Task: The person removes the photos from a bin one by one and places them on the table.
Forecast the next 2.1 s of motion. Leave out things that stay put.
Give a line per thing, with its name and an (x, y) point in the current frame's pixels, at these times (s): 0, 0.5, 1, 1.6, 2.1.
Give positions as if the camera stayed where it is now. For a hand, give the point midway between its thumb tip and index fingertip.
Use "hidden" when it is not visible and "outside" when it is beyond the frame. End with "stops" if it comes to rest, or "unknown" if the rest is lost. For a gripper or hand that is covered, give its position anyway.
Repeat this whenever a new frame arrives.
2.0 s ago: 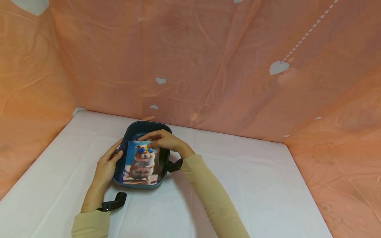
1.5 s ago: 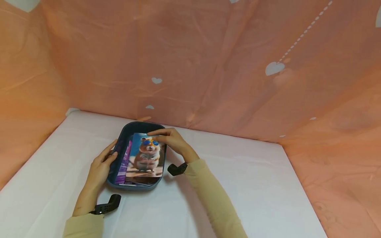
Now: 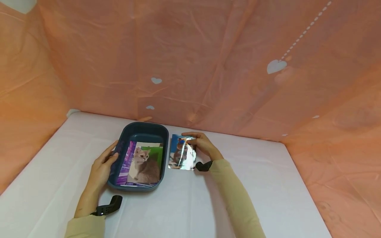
right hand: (182, 139) (184, 137) (188, 131) (170, 124) (151, 126)

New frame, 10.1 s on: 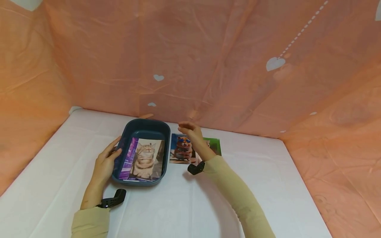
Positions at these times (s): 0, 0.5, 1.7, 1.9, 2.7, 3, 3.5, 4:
photo of chubby tabby cat: (147, 159) (147, 159) (147, 159) (148, 160) (146, 161) (146, 162) (141, 161) (139, 157)
right hand: (176, 126) (157, 122) (142, 135) (143, 137) (143, 140) (143, 142) (144, 141) (144, 138)

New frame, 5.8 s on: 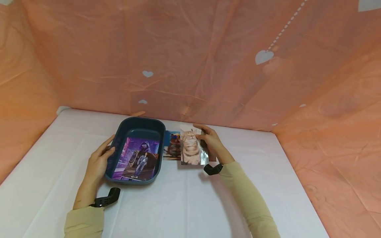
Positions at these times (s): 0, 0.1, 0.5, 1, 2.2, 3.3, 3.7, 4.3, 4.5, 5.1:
photo of chubby tabby cat: (194, 145) (197, 145) (211, 142) (225, 145) (228, 148) stops
right hand: (192, 130) (196, 130) (210, 128) (224, 131) (231, 137) (211, 130) (194, 130) (167, 135) (160, 134) (136, 142)

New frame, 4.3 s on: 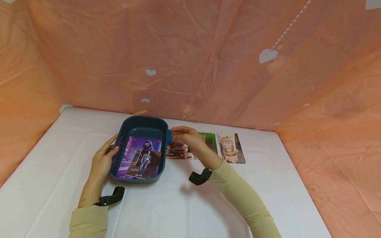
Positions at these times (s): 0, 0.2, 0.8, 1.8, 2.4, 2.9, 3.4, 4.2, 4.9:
purple photo of hooded person: (145, 159) (145, 159) (145, 159) (142, 159) (142, 160) (142, 160) (134, 163) (132, 162) (154, 156)
right hand: (170, 134) (163, 133) (139, 140) (135, 147) (135, 150) (135, 151) (134, 153) (133, 148) (145, 141)

